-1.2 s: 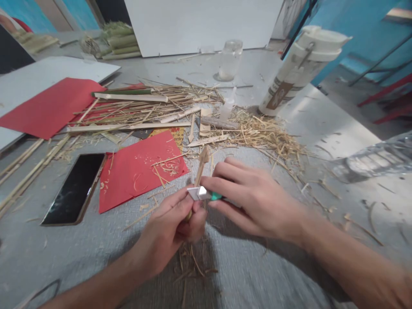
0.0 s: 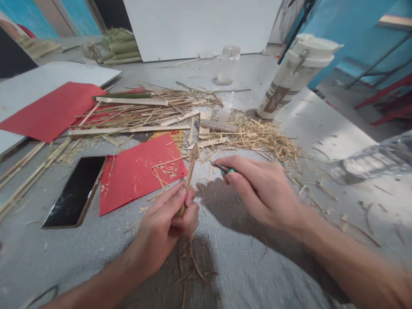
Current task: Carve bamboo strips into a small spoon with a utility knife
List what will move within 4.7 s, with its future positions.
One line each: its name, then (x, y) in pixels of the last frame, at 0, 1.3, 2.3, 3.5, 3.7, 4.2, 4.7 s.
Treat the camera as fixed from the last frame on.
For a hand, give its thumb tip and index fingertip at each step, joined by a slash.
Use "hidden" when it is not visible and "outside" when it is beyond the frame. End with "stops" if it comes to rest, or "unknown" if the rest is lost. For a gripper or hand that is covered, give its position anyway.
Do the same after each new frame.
small carved bamboo spoon: (189, 180) (196, 184) (195, 184) (210, 205) (212, 204) (211, 205) (207, 203)
green and black utility knives: (229, 173) (222, 179) (225, 188) (247, 204) (249, 203) (248, 203) (242, 199)
left hand: (192, 185)/(187, 208) (198, 191)/(190, 219) (187, 193)/(186, 220) (207, 214)/(214, 193) (204, 215)/(213, 201) (205, 217)/(209, 208) (207, 203)/(210, 218)
right hand: (225, 177)/(211, 173) (219, 176)/(226, 194) (220, 176)/(224, 202) (212, 179)/(226, 187) (213, 179)/(226, 186) (215, 179)/(226, 187) (214, 175)/(223, 189)

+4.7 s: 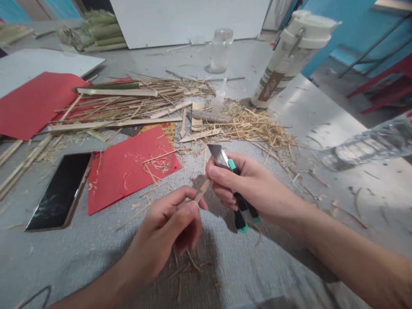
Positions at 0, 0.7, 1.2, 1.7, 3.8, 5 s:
small carved bamboo spoon: (199, 197) (182, 193) (185, 182) (185, 180) hidden (185, 173)
green and black utility knives: (234, 191) (210, 193) (209, 194) (209, 192) (209, 191) (210, 188)
left hand: (200, 196)/(204, 212) (194, 201)/(201, 193) (198, 191)/(191, 215) (192, 188)/(190, 208) unknown
right hand: (204, 167)/(216, 181) (196, 197)/(202, 202) (197, 195)/(206, 203) (194, 195)/(203, 200) (197, 195)/(197, 203) (197, 192)/(200, 194)

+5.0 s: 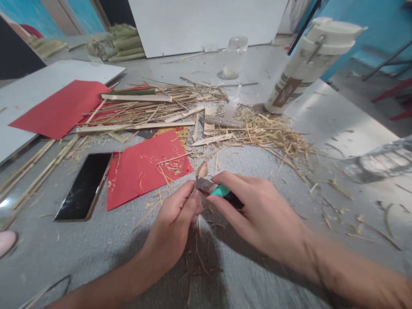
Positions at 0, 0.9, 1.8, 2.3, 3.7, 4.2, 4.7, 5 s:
small carved bamboo spoon: (198, 177) (196, 187) (195, 184) (195, 181) (195, 181) (196, 180) (194, 184) (192, 183)
left hand: (203, 188)/(202, 202) (200, 186)/(201, 195) (197, 184)/(203, 193) (196, 183)/(194, 206) (196, 191)/(192, 214) (201, 189)/(198, 208) (199, 187)/(201, 197) (198, 187)/(198, 194)
right hand: (210, 196)/(212, 198) (218, 181)/(214, 195) (219, 179)/(211, 185) (210, 198)/(209, 192) (204, 205)/(209, 198) (206, 201)/(209, 198) (219, 182)/(211, 189) (224, 171)/(216, 192)

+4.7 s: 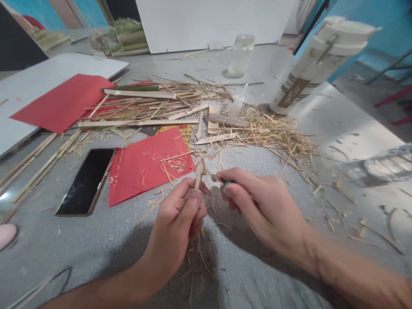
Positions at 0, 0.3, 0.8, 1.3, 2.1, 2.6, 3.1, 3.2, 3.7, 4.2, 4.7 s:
small carved bamboo spoon: (198, 182) (196, 181) (200, 183) (196, 194) (194, 194) (194, 194) (195, 194) (195, 194) (194, 193) (197, 191) (201, 184)
green and black utility knives: (228, 186) (233, 187) (229, 190) (227, 191) (226, 194) (224, 195) (225, 196) (225, 196) (224, 196) (225, 194) (241, 190)
left hand: (204, 186)/(205, 196) (202, 185)/(202, 193) (208, 191)/(206, 204) (207, 191)/(208, 210) (204, 189)/(203, 212) (203, 189)/(196, 215) (203, 190)/(197, 216) (203, 190)/(198, 215) (203, 190)/(198, 216) (202, 190)/(198, 215) (199, 188)/(202, 197)
right hand: (225, 181)/(215, 188) (230, 170)/(221, 191) (216, 192)/(215, 192) (215, 195)/(215, 191) (214, 198)/(217, 193) (211, 200)/(220, 199) (211, 199)/(224, 205) (211, 199)/(224, 205) (210, 199)/(223, 205) (210, 197)/(223, 202) (217, 191)/(222, 194)

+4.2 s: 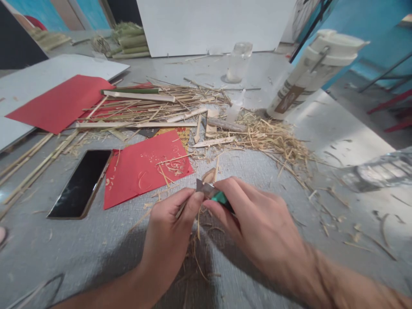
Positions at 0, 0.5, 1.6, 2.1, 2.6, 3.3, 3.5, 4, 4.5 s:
small carved bamboo spoon: (193, 195) (197, 187) (198, 194) (199, 194) (201, 191) (206, 187) (204, 189) stops
green and black utility knives: (221, 198) (238, 194) (234, 195) (241, 198) (235, 197) (227, 201) (224, 206) (223, 205) (220, 206)
left hand: (198, 194)/(194, 219) (196, 191)/(199, 200) (197, 196)/(199, 210) (200, 196)/(200, 213) (195, 190)/(197, 213) (210, 202)/(211, 209) (217, 203)/(212, 208) (217, 199)/(205, 222) (213, 198)/(202, 222)
right hand: (207, 201)/(219, 206) (214, 195)/(219, 198) (215, 193)/(219, 202) (213, 189)/(230, 214) (214, 194)/(221, 208) (215, 203)/(223, 210) (213, 207)/(221, 213) (212, 205)/(219, 211) (211, 205)/(217, 212)

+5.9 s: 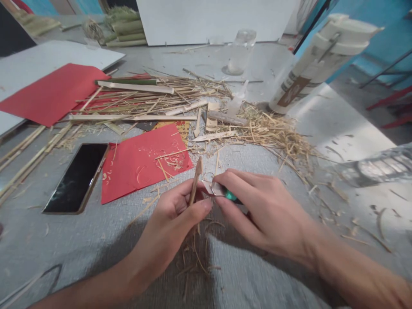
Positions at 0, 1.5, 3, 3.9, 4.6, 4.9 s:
small carved bamboo spoon: (194, 189) (200, 183) (198, 185) stops
green and black utility knives: (230, 195) (221, 200) (222, 203) stops
left hand: (214, 196)/(212, 201) (215, 190)/(199, 224) (222, 196)/(200, 223) (216, 196)/(198, 227) stops
right hand: (216, 196)/(218, 201) (211, 199)/(213, 197) (212, 203)/(211, 200) (209, 205)/(212, 203) (210, 202)/(209, 201) (209, 204)/(214, 204)

